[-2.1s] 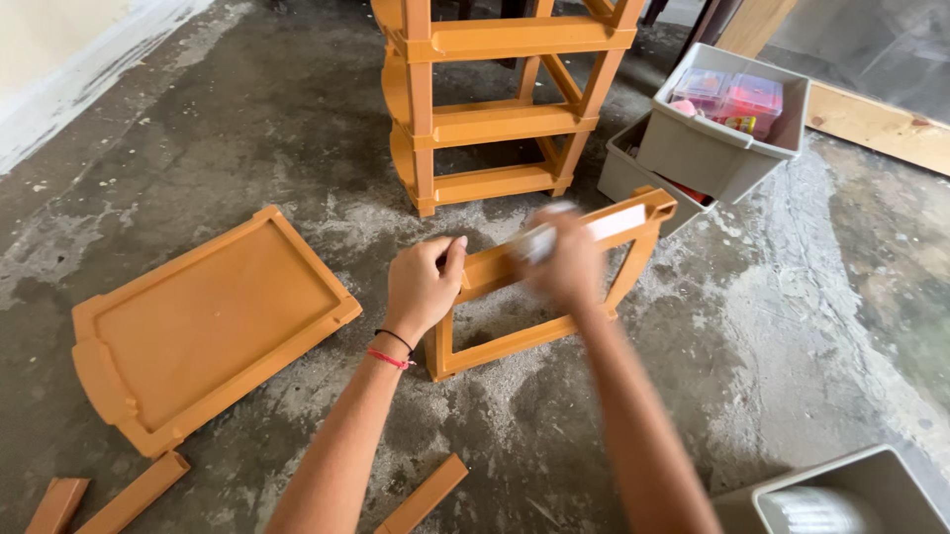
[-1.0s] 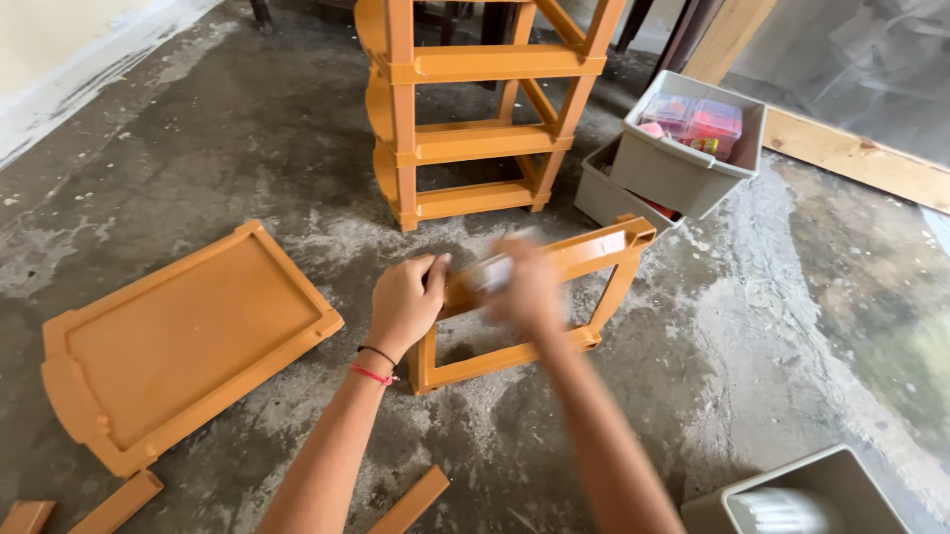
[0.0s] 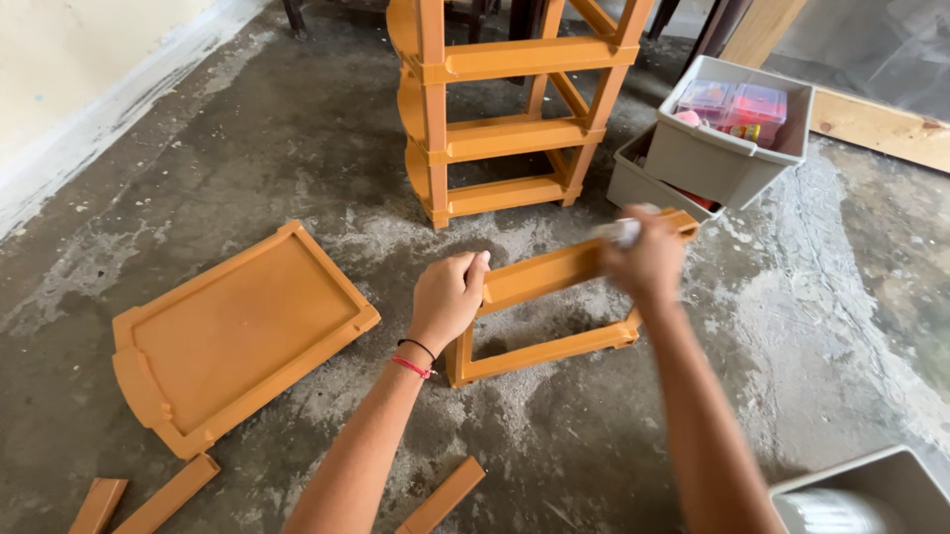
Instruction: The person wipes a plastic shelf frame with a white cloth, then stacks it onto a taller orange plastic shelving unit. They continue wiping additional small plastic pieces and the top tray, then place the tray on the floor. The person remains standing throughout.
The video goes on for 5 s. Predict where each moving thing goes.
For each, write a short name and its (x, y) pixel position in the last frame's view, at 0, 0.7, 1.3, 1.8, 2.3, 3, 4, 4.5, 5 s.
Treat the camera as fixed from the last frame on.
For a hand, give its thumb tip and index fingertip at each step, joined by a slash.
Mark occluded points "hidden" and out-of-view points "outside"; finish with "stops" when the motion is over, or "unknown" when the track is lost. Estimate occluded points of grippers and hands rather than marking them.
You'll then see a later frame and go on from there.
orange plastic shelf frame: (561, 301) (561, 300) (522, 279) (545, 285) (530, 286) (540, 276) (507, 287) stops
white cloth: (623, 231) (642, 219) (603, 170) (616, 199) (643, 203) (539, 217) (619, 205) stops
left hand: (486, 254)/(476, 283) (474, 303)/(461, 275) (544, 230)/(533, 227) (534, 268)/(495, 247) (534, 274)/(498, 262) (506, 276)/(485, 256) (523, 270)/(492, 250) (514, 277)/(481, 259) (514, 281)/(481, 266)
right hand: (599, 240)/(605, 237) (627, 219)/(640, 217) (629, 173)/(626, 177) (605, 198)/(619, 191) (632, 195)/(632, 192) (531, 244)/(530, 228) (577, 221)/(574, 211) (579, 219)/(581, 207) (600, 206)/(599, 197)

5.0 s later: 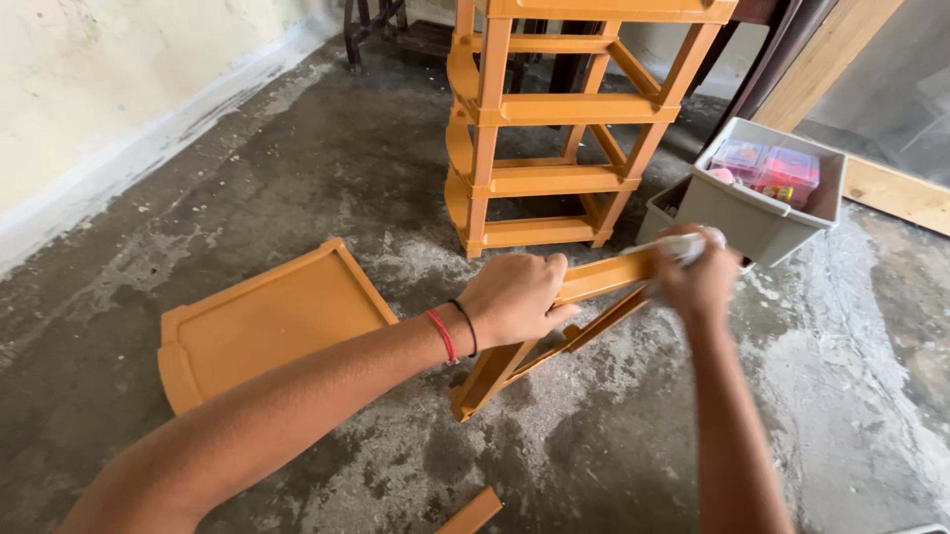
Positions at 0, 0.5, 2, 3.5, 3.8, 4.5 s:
orange plastic shelf frame: (564, 311) (572, 313) (595, 326) (579, 353) (575, 353) (591, 356)
white cloth: (683, 248) (699, 254) (707, 255) (622, 298) (662, 287) (690, 289)
left hand: (572, 310)/(541, 293) (586, 317)/(553, 298) (575, 339)/(551, 312) (523, 358)/(504, 341) (524, 364)/(502, 339) (535, 373)/(514, 346)
right hand: (659, 246)/(658, 237) (683, 250)/(674, 239) (697, 240)/(690, 244) (602, 296)/(587, 290) (649, 282)/(640, 275) (672, 277)/(668, 272)

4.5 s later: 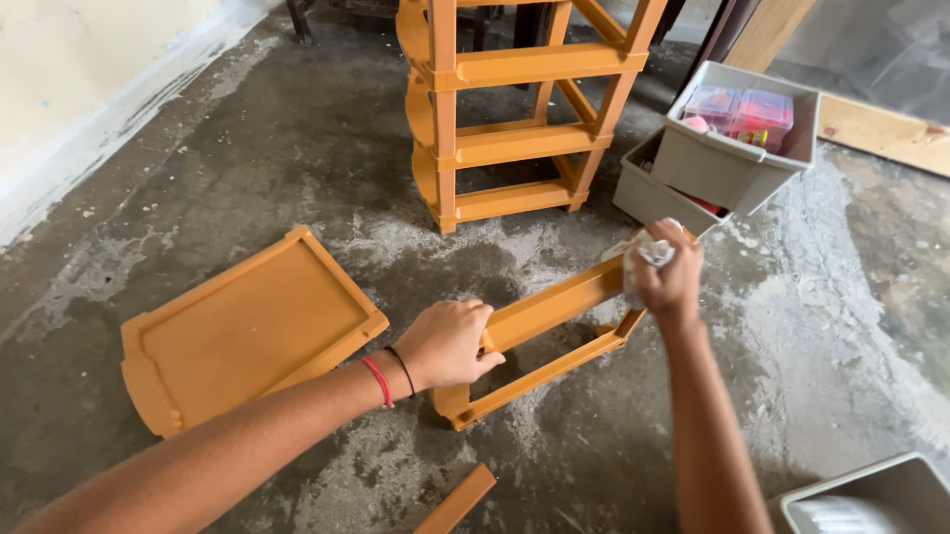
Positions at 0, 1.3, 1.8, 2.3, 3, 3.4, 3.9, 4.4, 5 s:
orange plastic shelf frame: (552, 334) (548, 331) (551, 335) (557, 332) (546, 333) (552, 325) (634, 345) (638, 356) (600, 319)
white cloth: (649, 255) (613, 266) (635, 254) (637, 256) (613, 254) (617, 264) (378, 381) (445, 363) (584, 277)
left hand: (497, 356)/(473, 330) (499, 355)/(472, 331) (501, 355)/(474, 334) (501, 348)/(478, 331) (499, 347)/(473, 324) (509, 352)/(483, 328) (535, 366)/(524, 356) (514, 367)/(510, 342) (505, 351)/(490, 328)
right hand: (630, 245)/(626, 239) (585, 268)/(587, 253) (614, 253)/(616, 251) (617, 241)/(609, 236) (585, 264)/(581, 258) (609, 250)/(597, 248) (365, 398)/(308, 386) (416, 394)/(377, 381) (579, 293)/(551, 253)

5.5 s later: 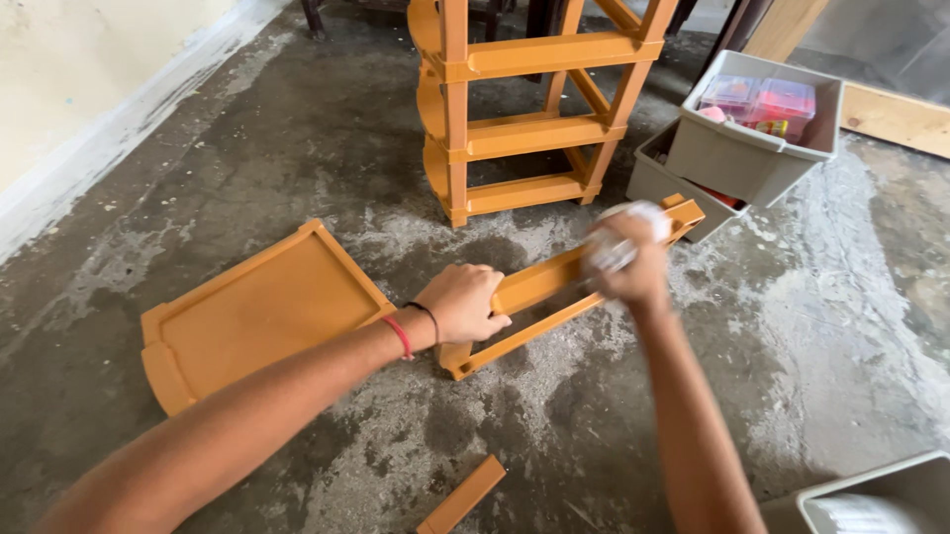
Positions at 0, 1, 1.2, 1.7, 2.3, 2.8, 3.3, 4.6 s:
orange plastic shelf frame: (561, 294) (562, 294) (564, 299) (560, 292) (559, 300) (549, 295) (572, 326) (562, 347)
white cloth: (623, 240) (539, 265) (574, 264) (534, 268) (584, 261) (647, 309) (522, 235) (549, 278)
left hand: (505, 321)/(485, 302) (495, 310)/(481, 298) (498, 313)/(475, 302) (490, 312)/(477, 303) (500, 323)/(484, 259) (468, 264)/(445, 263) (505, 310)/(495, 288) (500, 324)/(483, 314)
right hand: (599, 249)/(593, 238) (519, 270)/(525, 252) (547, 260)/(544, 261) (503, 277)/(506, 265) (542, 252)/(545, 255) (696, 262)/(691, 265) (475, 287)/(500, 241) (474, 273)/(483, 260)

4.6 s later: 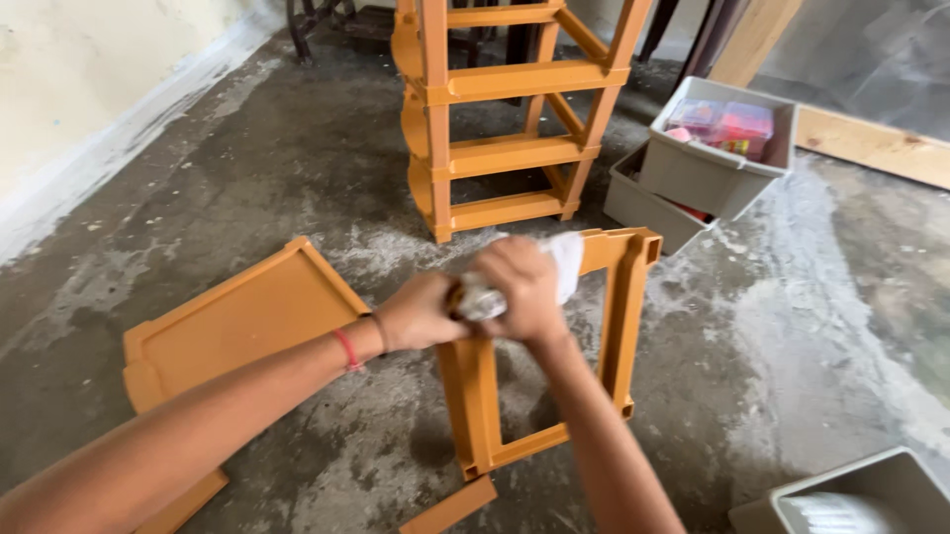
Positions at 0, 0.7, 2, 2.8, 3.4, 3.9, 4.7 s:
orange plastic shelf frame: (546, 349) (526, 328) (513, 334) (522, 301) (527, 307) (521, 344) (543, 366)
white cloth: (527, 279) (506, 338) (491, 368) (492, 246) (656, 324) (687, 364) (687, 364)
left hand: (486, 327)/(471, 318) (450, 265)/(441, 243) (433, 300)/(431, 275) (436, 297)/(433, 275) (444, 302)/(439, 274) (422, 374)/(446, 338) (514, 441)/(492, 422)
right hand: (461, 278)/(469, 266) (547, 308)/(551, 306) (486, 388)/(491, 379) (502, 243)/(510, 230) (672, 308)/(698, 314) (462, 394)/(491, 362) (489, 345)/(479, 379)

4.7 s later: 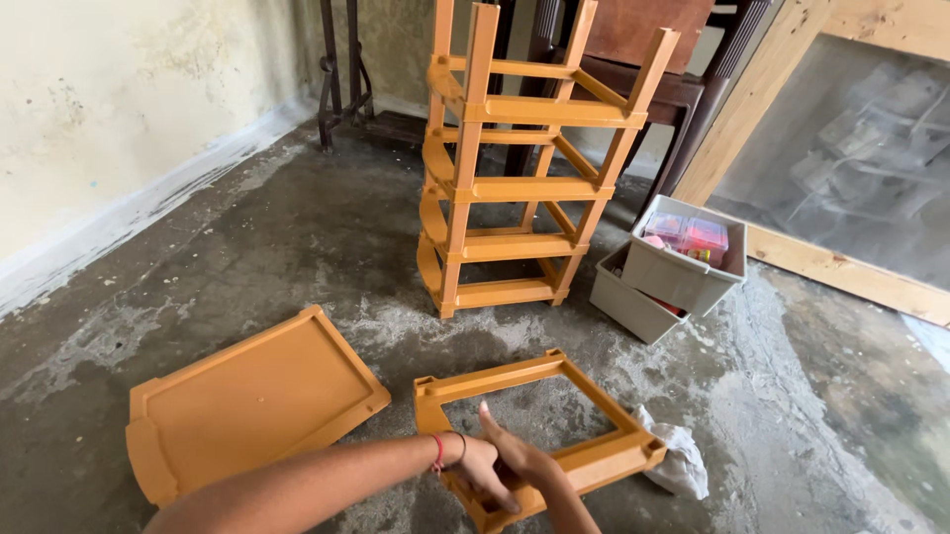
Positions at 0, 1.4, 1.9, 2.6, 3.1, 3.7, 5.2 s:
orange plastic shelf frame: (534, 433) (669, 274) outside outside (602, 12) (600, 23) outside
tall orange shelving unit: (520, 171) (532, 156) (538, 229) (567, 247) (556, 245) (552, 225) (548, 231)
left hand: (510, 507)/(486, 491) (491, 197)/(476, 183) (623, 278)/(611, 260) (481, 92)/(452, 51) (490, 105)/(472, 51) (485, 90)/(463, 25) (484, 97)/(468, 59)
right hand: (486, 412)/(472, 448) (599, 357)/(616, 321) (837, 84)/(849, 29) (745, 60)/outside (685, 84)/(652, 33) (680, 88)/(656, 47) (499, 43)/outside

